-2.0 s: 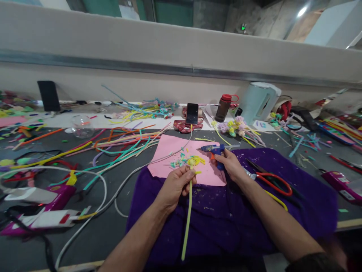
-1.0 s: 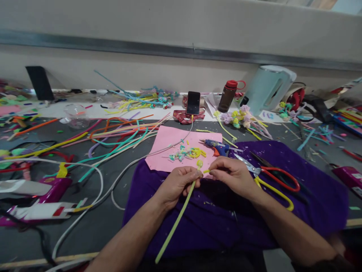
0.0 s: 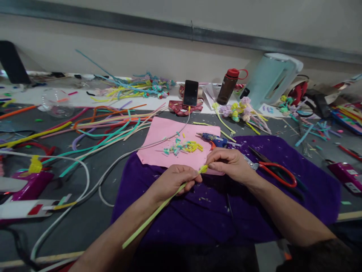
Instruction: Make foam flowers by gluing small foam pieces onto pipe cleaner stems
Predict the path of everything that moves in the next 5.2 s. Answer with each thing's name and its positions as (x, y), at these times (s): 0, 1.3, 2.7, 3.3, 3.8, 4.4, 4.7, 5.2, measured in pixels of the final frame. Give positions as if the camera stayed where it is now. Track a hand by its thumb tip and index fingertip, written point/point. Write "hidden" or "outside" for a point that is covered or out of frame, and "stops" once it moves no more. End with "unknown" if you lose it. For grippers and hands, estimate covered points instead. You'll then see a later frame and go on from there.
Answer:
light green pipe cleaner stem with yellow bud: (164, 205) (168, 198) (189, 204) (190, 205) (184, 204) (173, 199) (172, 195) (186, 203)
left hand: (199, 174)/(201, 183) (195, 166)/(198, 173) (201, 172)/(200, 176) (202, 173)/(200, 178) (197, 166)/(199, 171) (194, 165)/(197, 169) (193, 163)/(194, 168) (199, 169)/(193, 175)
right hand: (210, 165)/(207, 167) (213, 159)/(205, 159) (204, 167)/(201, 168) (205, 169)/(202, 172) (204, 167)/(197, 172) (211, 162)/(215, 173) (216, 151)/(215, 160) (208, 161)/(202, 158)

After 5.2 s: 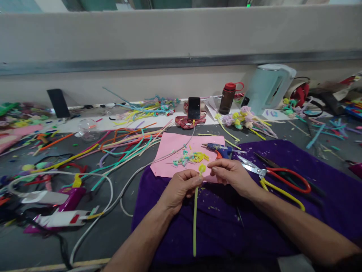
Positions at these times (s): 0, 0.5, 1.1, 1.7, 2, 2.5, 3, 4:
light green pipe cleaner stem with yellow bud: (196, 209) (196, 214) (197, 214) (196, 217) (196, 217) (195, 220) (185, 215) (187, 215)
left hand: (204, 177)/(200, 183) (212, 188)/(208, 190) (213, 189)/(209, 190) (213, 191)/(208, 195) (212, 190)/(207, 195) (212, 186)/(209, 192) (207, 182)/(208, 188) (210, 184)/(210, 191)
right hand: (213, 169)/(208, 167) (213, 186)/(205, 170) (211, 188)/(207, 179) (215, 196)/(207, 182) (215, 196)/(208, 184) (216, 191)/(204, 168) (217, 170)/(211, 167) (218, 166)/(217, 170)

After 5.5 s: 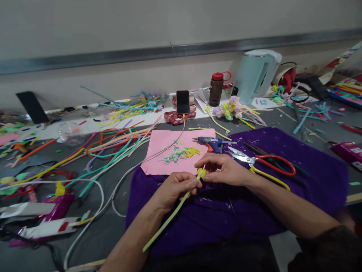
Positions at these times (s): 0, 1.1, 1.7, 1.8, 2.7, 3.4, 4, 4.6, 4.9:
light green pipe cleaner stem with yellow bud: (176, 210) (192, 207) (188, 208) (189, 208) (189, 207) (189, 206) (189, 207) (188, 208) (192, 212)
left hand: (199, 181)/(200, 188) (196, 179)/(195, 182) (197, 180)/(191, 182) (197, 180)/(192, 182) (198, 178)/(192, 181) (197, 177)/(191, 181) (199, 178)/(193, 181) (199, 177)/(193, 180) (197, 176)/(195, 182)
right hand: (204, 180)/(196, 169) (203, 176)/(199, 166) (203, 166)/(209, 175) (202, 167)/(207, 174) (202, 169)/(206, 174) (202, 173)/(205, 177) (202, 174)/(199, 177) (201, 177)/(200, 183) (205, 169)/(198, 168)

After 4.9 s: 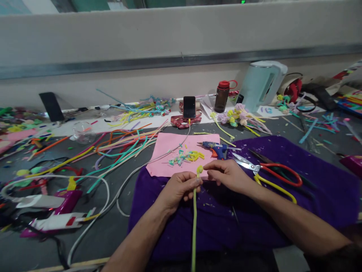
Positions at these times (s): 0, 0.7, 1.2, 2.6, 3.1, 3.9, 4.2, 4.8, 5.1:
light green pipe cleaner stem with yellow bud: (195, 215) (187, 214) (188, 215) (191, 217) (192, 217) (189, 205) (189, 204) (206, 214) (205, 210)
left hand: (202, 180)/(200, 186) (201, 180)/(203, 185) (202, 179)/(201, 185) (204, 181)/(205, 186) (204, 182)/(205, 187) (195, 174)/(199, 179) (193, 174)/(199, 178) (201, 177)/(201, 184) (200, 177)/(201, 182)
right hand: (210, 173)/(203, 172) (209, 174)/(200, 163) (207, 176)/(198, 166) (205, 175)/(206, 182) (205, 177)/(207, 185) (204, 181)/(201, 187) (201, 185)/(203, 193) stops

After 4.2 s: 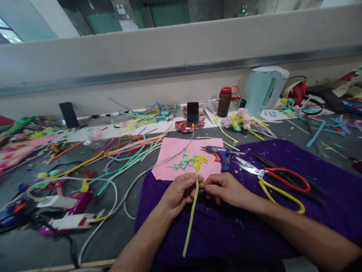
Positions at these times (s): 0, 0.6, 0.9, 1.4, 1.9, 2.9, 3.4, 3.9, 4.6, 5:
light green pipe cleaner stem with yellow bud: (193, 207) (210, 217) (209, 214) (207, 218) (206, 215) (193, 212) (200, 214) (201, 206) (202, 202) (197, 204)
blue hot glue gun: (220, 152) (220, 152) (220, 152) (220, 152) (220, 152) (219, 153) (221, 149) (225, 141) (228, 146) (228, 154)
left hand: (197, 177)/(203, 182) (204, 181)/(205, 188) (203, 180)/(204, 185) (207, 185)/(202, 188) (206, 183)/(203, 189) (194, 173)/(193, 184) (196, 175)/(200, 179) (201, 179)/(201, 182) (194, 174)/(195, 176) (191, 173)/(193, 174)
right hand: (205, 188)/(206, 197) (203, 187)/(205, 194) (202, 188)/(206, 196) (203, 195)/(204, 200) (202, 194)/(205, 200) (222, 160)/(229, 161) (226, 158)/(230, 163) (242, 157)/(234, 151) (237, 171)/(226, 158) (229, 185)/(225, 168)

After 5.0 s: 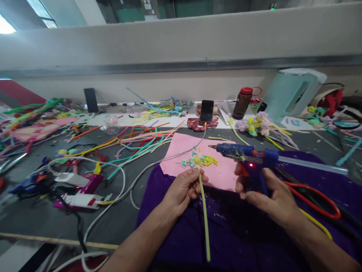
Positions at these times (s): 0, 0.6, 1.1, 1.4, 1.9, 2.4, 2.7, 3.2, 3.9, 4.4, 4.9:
light green pipe cleaner stem with yellow bud: (204, 206) (208, 202) (208, 203) (209, 204) (209, 204) (208, 205) (208, 206) (205, 202) (200, 205) (198, 201) (197, 204)
blue hot glue gun: (249, 158) (235, 175) (232, 173) (231, 173) (231, 172) (232, 173) (230, 174) (243, 164) (220, 170) (217, 174) (217, 174)
left hand: (201, 172)/(203, 174) (202, 172)/(204, 173) (201, 170)/(204, 175) (201, 170)/(204, 175) (201, 170)/(205, 175) (201, 170)/(204, 175) (201, 170)/(204, 174) (198, 169)/(201, 171) (194, 168)/(198, 169) stops
right hand: (245, 192)/(241, 173) (241, 199)/(233, 197) (236, 195)/(242, 208) (234, 194)/(234, 202) (234, 193)/(230, 195) (235, 196)/(231, 197) (235, 196)/(231, 197) (241, 185)/(236, 182) (232, 178)/(230, 170) (208, 154)/(209, 154) (211, 151)/(209, 153)

